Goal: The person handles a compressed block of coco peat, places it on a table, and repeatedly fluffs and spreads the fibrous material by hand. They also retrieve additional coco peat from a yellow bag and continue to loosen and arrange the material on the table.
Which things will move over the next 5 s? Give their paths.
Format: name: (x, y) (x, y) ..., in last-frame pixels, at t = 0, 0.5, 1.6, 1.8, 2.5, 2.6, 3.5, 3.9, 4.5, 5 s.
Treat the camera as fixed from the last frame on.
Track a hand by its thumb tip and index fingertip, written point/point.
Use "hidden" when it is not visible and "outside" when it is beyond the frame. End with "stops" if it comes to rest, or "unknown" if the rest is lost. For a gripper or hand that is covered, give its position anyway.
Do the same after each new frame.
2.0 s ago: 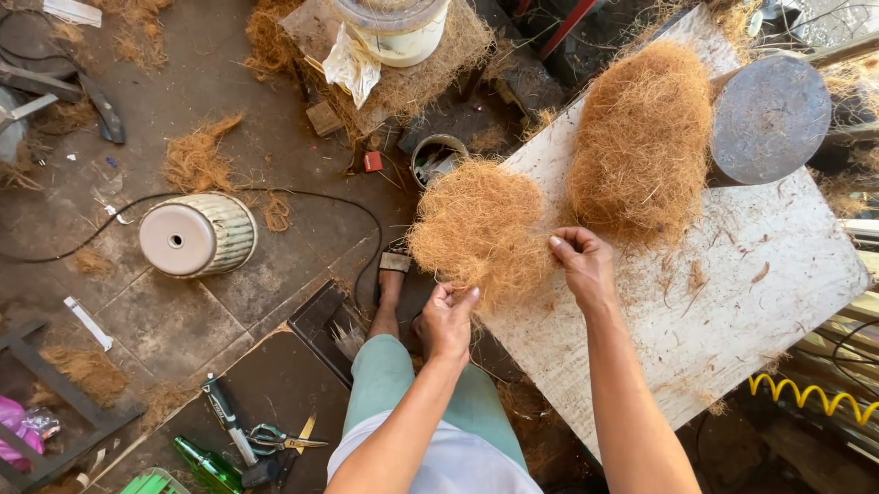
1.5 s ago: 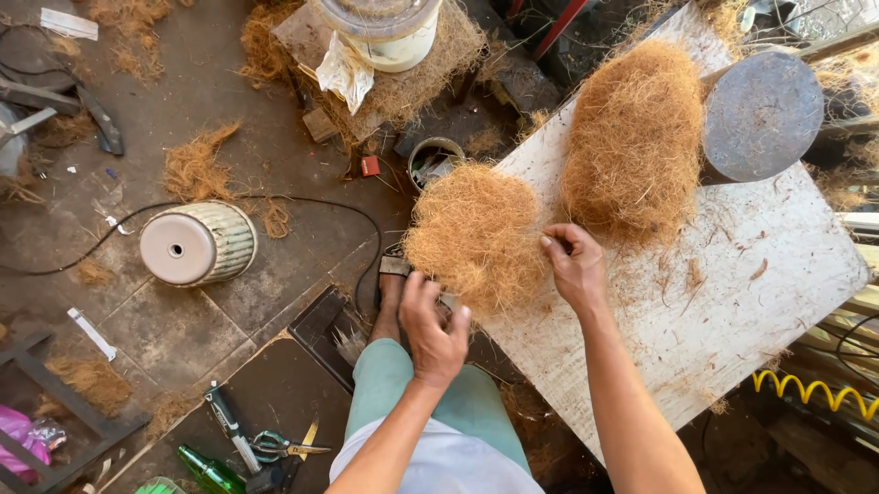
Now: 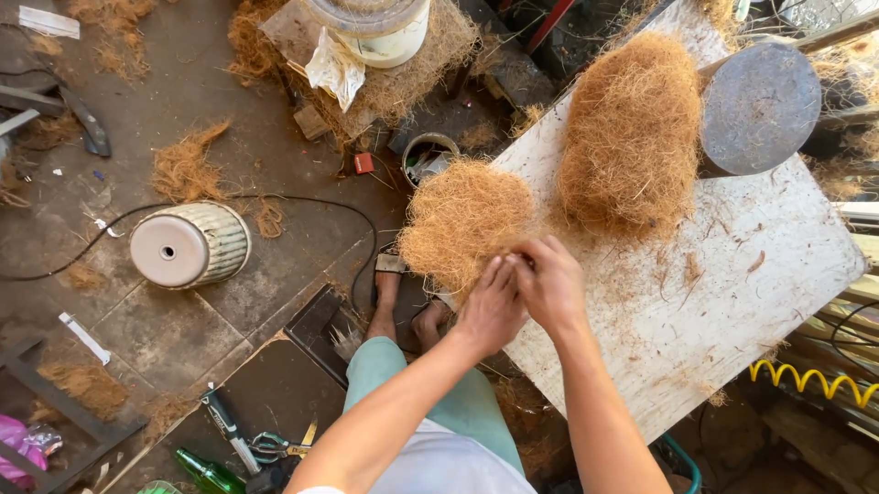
small tuft of coconut fiber: hidden hidden hidden hidden (747, 351) (713, 358) (512, 301) (514, 300) (517, 285) hidden
left hand: (531, 305)/(532, 274) (527, 294)/(528, 257) (607, 200)/(684, 145) (597, 176)/(683, 139) (629, 235)/(715, 182) (686, 343)/(688, 302) (492, 317)/(482, 306) (498, 322)/(484, 296) (486, 326)/(474, 312) (518, 345)/(527, 301)
right hand: (510, 261)/(514, 252) (494, 246)/(502, 245) (658, 190)/(714, 158) (658, 203)/(669, 194) (740, 367)/(761, 358) (704, 372)/(722, 364) (534, 315)/(538, 306) (535, 302)/(540, 291) (564, 267)/(566, 261) (562, 265)/(560, 263)

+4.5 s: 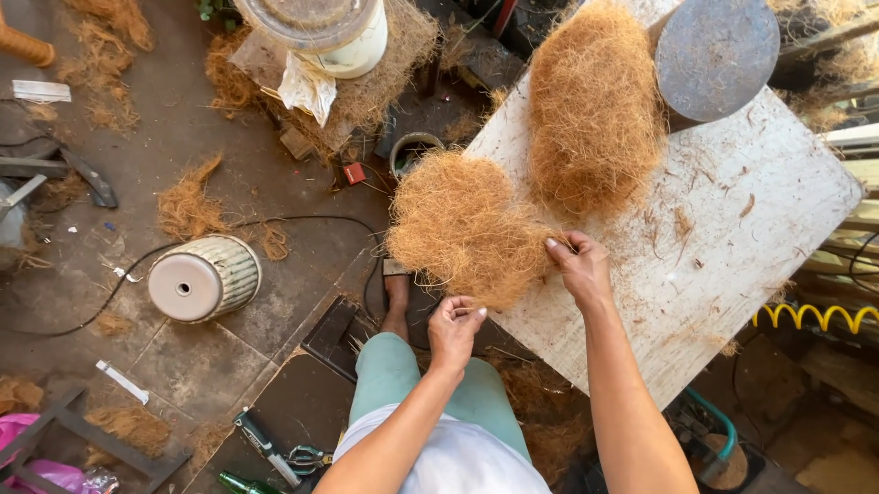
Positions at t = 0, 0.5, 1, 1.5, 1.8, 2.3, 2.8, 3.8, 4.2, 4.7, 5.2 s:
small tuft of coconut fiber: hidden hidden hidden (655, 167) (721, 226) (687, 347) (686, 356) (708, 370) stops
left hand: (483, 312)/(469, 300) (516, 326)/(517, 281) (567, 225)/(590, 188) (583, 159)/(623, 127) (580, 162)/(621, 127) (524, 298)/(530, 280) (499, 321)/(501, 319) (512, 309)/(521, 299) (529, 311)/(550, 287) (527, 303)/(534, 259) (536, 312)/(556, 285)
right hand: (548, 243)/(549, 237) (545, 242)/(544, 240) (633, 184)/(667, 156) (633, 183)/(637, 178) (696, 260)/(708, 250) (674, 371)/(677, 368) (614, 358)/(627, 345) (601, 367)/(596, 355) (636, 335)/(637, 327) (548, 295)/(549, 295) (563, 329)/(569, 320)

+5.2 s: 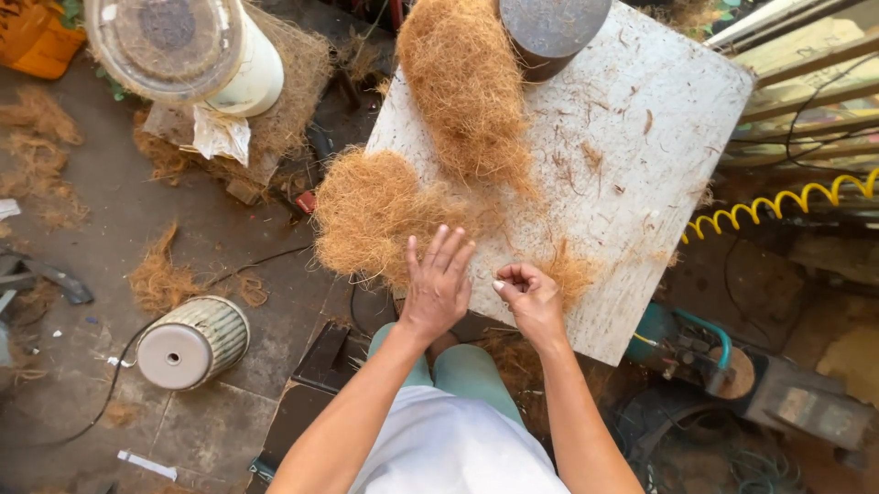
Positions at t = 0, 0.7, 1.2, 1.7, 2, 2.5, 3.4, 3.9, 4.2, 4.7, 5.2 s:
flat mat of brown coconut fiber: (389, 215) (389, 215) (389, 215) (389, 215) (389, 215) (389, 215) (414, 227) (415, 226) (412, 228) (412, 230) (410, 236)
small tuft of coconut fiber: (566, 274) (550, 291) (570, 276) (541, 302) (504, 314) (468, 316) (460, 307) (456, 303) (452, 307) (459, 308) hidden
left hand: (466, 277)/(473, 246) (541, 316)/(519, 285) (544, 303)/(538, 282) (513, 303)/(507, 294) (495, 309)/(490, 305) (472, 307)/(463, 306) (474, 295)/(463, 293) (470, 299)/(451, 299) (462, 306)/(448, 309) (467, 309)/(466, 317) (480, 312)/(449, 303)
right hand: (496, 285)/(500, 275) (668, 296)/(668, 293) (578, 240)/(577, 236) (608, 207)/(612, 209) (628, 195)/(642, 189) (508, 270)/(504, 258) (493, 273)/(491, 247) (491, 256)/(494, 234) (491, 258)/(492, 237) (489, 259)/(488, 237) (486, 261)/(485, 242)

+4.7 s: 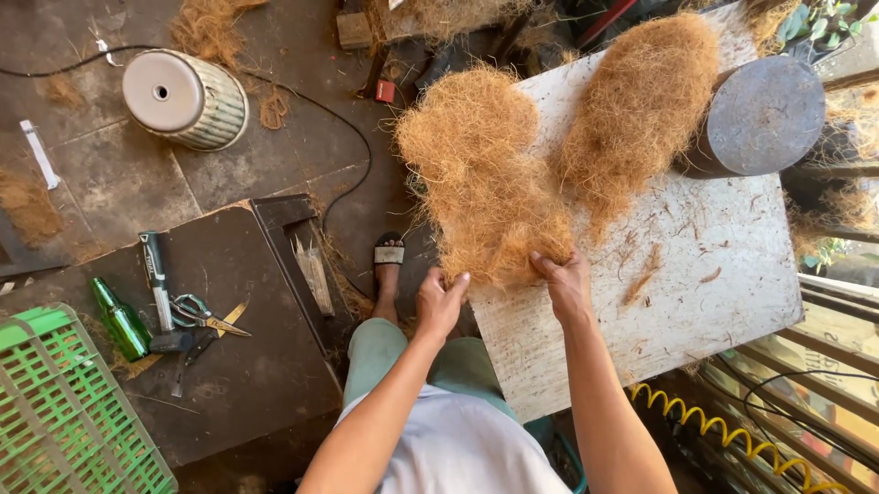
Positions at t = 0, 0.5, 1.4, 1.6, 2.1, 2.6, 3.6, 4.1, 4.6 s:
left hand: (466, 276)/(455, 282) (485, 284)/(464, 256) (513, 305)/(526, 262) (516, 304)/(528, 262) (525, 310)/(540, 267) (532, 313)/(551, 272) (530, 312)/(551, 272) (537, 320)/(559, 277) (438, 150)/(397, 133)
right hand: (527, 254)/(540, 238) (525, 252)/(537, 239) (547, 276)/(556, 248) (565, 260)/(568, 250) (561, 252)/(562, 251) (563, 254)/(562, 249) (602, 256)/(600, 248) (761, 319)/(781, 312) (544, 139)/(565, 119)

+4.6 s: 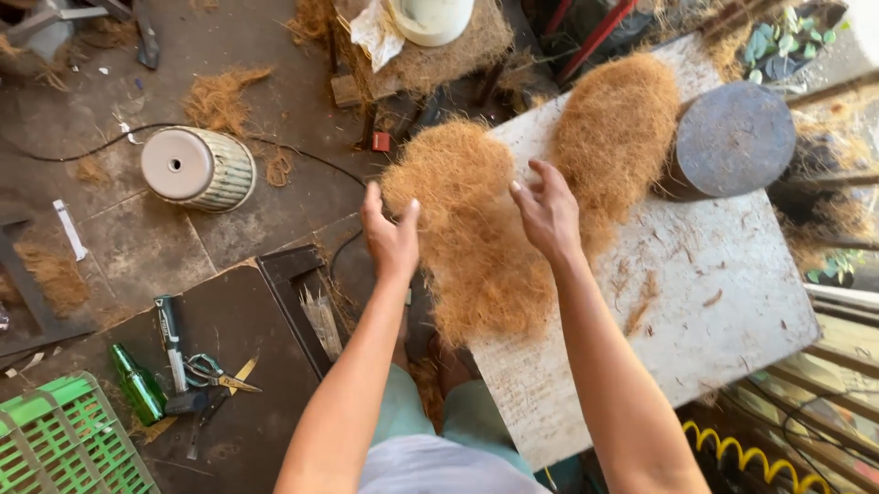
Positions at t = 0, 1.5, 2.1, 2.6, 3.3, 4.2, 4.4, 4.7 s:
left hand: (417, 205)/(379, 193) (421, 185)/(398, 180) (409, 203)/(397, 196) (406, 203)/(402, 203) (468, 226)/(459, 189) (465, 227)/(447, 178) stops
right hand: (514, 186)/(534, 165) (481, 174)/(482, 164) (421, 203)/(431, 168) (418, 209)/(429, 172) (484, 168)/(482, 148) (465, 181)/(466, 164) (471, 178)/(471, 176) (468, 178)/(460, 175)

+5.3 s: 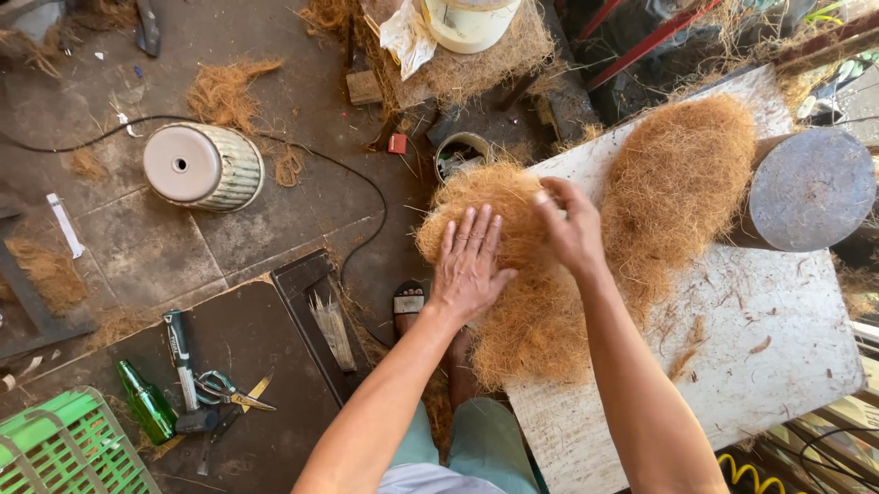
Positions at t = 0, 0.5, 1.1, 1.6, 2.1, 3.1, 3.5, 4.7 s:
flat mat of brown coconut fiber: (516, 272) (517, 270) (517, 270) (517, 270) (510, 272) (498, 268) stops
small tuft of coconut fiber: hidden (584, 189) (700, 364) (507, 351) (496, 339) hidden hidden hidden
left hand: (516, 269)/(499, 218) (527, 268)/(513, 210) (528, 307)/(511, 258) (495, 347)/(489, 337) (465, 310)/(456, 301) (519, 317)/(507, 270) (578, 290)/(628, 269) (553, 407)/(542, 385)
right hand: (532, 203)/(542, 180) (582, 189)/(582, 174) (694, 365)/(700, 353) (527, 349)/(535, 320) (515, 333)/(526, 323) (526, 265)/(528, 238) (631, 272)/(708, 256) (584, 445)/(585, 432)

